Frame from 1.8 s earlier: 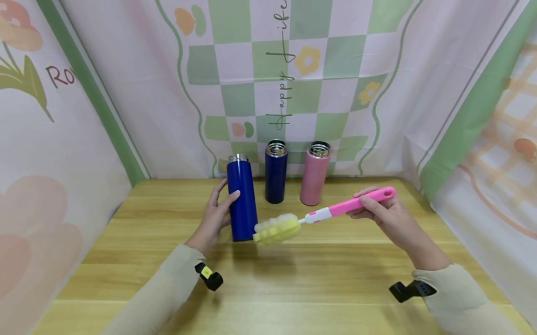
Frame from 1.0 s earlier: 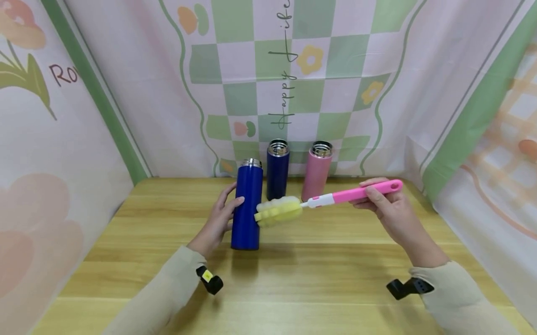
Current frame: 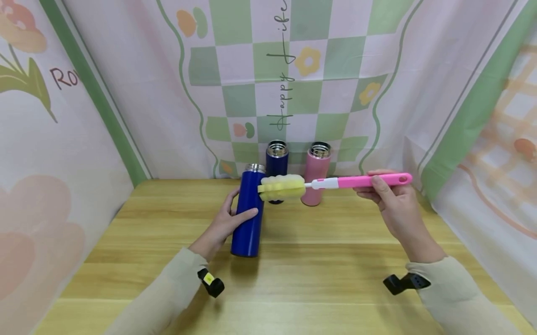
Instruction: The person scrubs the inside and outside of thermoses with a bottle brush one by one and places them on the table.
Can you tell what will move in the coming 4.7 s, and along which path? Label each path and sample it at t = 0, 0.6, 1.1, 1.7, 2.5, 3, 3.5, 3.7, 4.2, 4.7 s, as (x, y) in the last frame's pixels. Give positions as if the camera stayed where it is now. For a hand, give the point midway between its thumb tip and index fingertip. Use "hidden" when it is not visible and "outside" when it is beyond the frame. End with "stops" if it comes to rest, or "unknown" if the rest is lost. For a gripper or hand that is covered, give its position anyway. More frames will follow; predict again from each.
blue thermos: (248, 211) (249, 210) (253, 207) (248, 200) (243, 200) (244, 203) (247, 206) (248, 209) (250, 213) (252, 214)
pink bottle brush with yellow sponge: (336, 182) (340, 174) (336, 175) (329, 191) (328, 212) (328, 207) (329, 201) (333, 194) (341, 184) (345, 176)
left hand: (259, 197) (260, 194) (257, 193) (250, 187) (243, 185) (246, 189) (252, 191) (256, 195) (261, 198) (260, 197)
right hand: (381, 175) (386, 171) (381, 174) (374, 187) (371, 198) (371, 193) (374, 189) (379, 185) (387, 178) (391, 175)

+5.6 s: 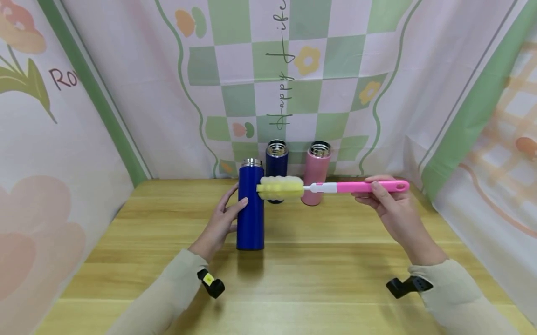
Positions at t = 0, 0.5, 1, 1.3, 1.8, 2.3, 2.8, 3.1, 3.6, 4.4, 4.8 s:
pink bottle brush with yellow sponge: (333, 188) (327, 200) (329, 211) (327, 210) (328, 204) (334, 189) (338, 185) (339, 182) (341, 179) (336, 181) (329, 194)
left hand: (253, 190) (246, 187) (242, 186) (243, 186) (246, 188) (251, 192) (258, 197) (259, 199) (260, 199) (257, 197) (251, 193)
right hand: (380, 184) (371, 194) (372, 197) (371, 195) (372, 191) (379, 182) (383, 180) (384, 177) (386, 176) (382, 181) (375, 189)

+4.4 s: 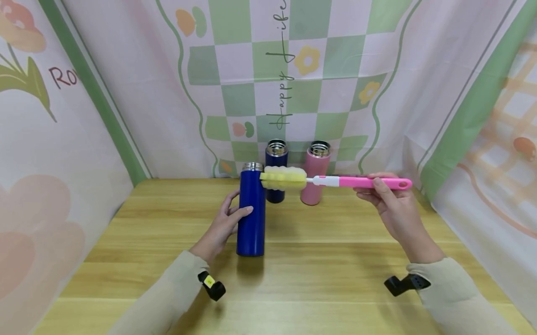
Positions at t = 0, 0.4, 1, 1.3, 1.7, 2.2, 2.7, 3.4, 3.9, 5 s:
blue thermos: (252, 209) (248, 205) (243, 201) (242, 201) (243, 204) (245, 208) (246, 210) (250, 212) (252, 212) (248, 210)
pink bottle brush with yellow sponge: (336, 181) (329, 193) (325, 214) (325, 217) (324, 216) (325, 211) (330, 200) (338, 185) (341, 177) (330, 185)
left hand: (257, 196) (251, 192) (244, 189) (244, 190) (247, 193) (254, 196) stops
right hand: (382, 181) (374, 188) (368, 200) (366, 201) (365, 200) (366, 195) (374, 187) (383, 179) (386, 176) (376, 185)

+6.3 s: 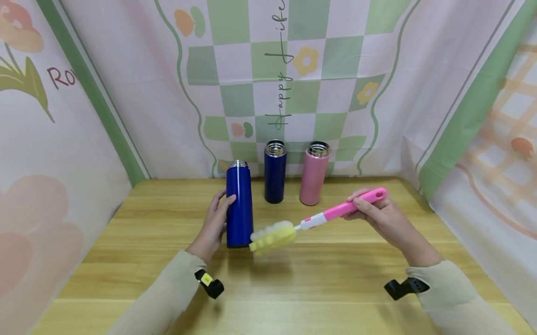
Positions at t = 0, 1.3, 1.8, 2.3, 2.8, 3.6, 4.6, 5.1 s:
blue thermos: (239, 205) (244, 213) (247, 214) (247, 209) (242, 205) (242, 198) stops
pink bottle brush with yellow sponge: (320, 219) (327, 195) (333, 181) (332, 185) (328, 201) (315, 225) (309, 226) (297, 231)
left hand: (242, 191) (254, 199) (255, 200) (254, 196) (248, 191) (245, 186) stops
right hand: (362, 202) (370, 187) (376, 179) (376, 182) (371, 192) (355, 209) (349, 212) (337, 217)

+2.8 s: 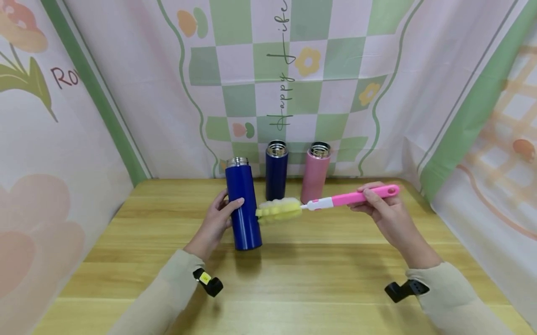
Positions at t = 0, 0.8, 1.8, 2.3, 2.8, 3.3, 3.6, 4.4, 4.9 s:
blue thermos: (243, 205) (243, 198) (238, 198) (242, 197) (237, 194) (232, 185) (229, 180) stops
pink bottle brush with yellow sponge: (329, 202) (316, 226) (310, 227) (298, 231) (310, 222) (317, 221) stops
left hand: (249, 192) (247, 187) (242, 187) (245, 187) (240, 184) (243, 181) (239, 177) (235, 175) (235, 173)
right hand: (372, 192) (357, 209) (351, 213) (338, 218) (348, 211) (355, 210) stops

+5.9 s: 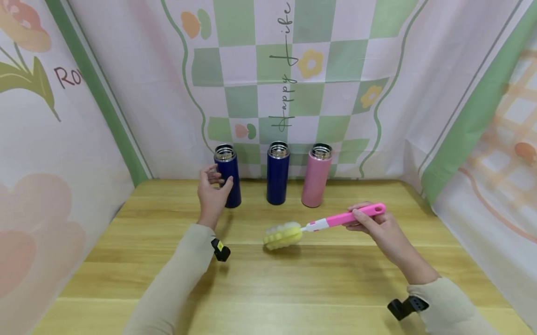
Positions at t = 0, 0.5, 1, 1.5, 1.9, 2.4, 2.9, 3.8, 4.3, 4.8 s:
blue thermos: (278, 174) (278, 174) (278, 173) (276, 175) (273, 178) (265, 186) (258, 200) (256, 210) stops
pink bottle brush with yellow sponge: (325, 223) (332, 224) (337, 223) (343, 222) (348, 215) (349, 212) (359, 205) (359, 201) (353, 203) (346, 200)
left hand: (236, 172) (278, 180) (285, 170) (286, 172) (283, 174) (275, 183) (270, 200) (263, 212) (265, 215) (266, 215)
right hand: (362, 212) (371, 212) (374, 212) (381, 211) (389, 206) (393, 201) (406, 197) (411, 194) (404, 194) (395, 190)

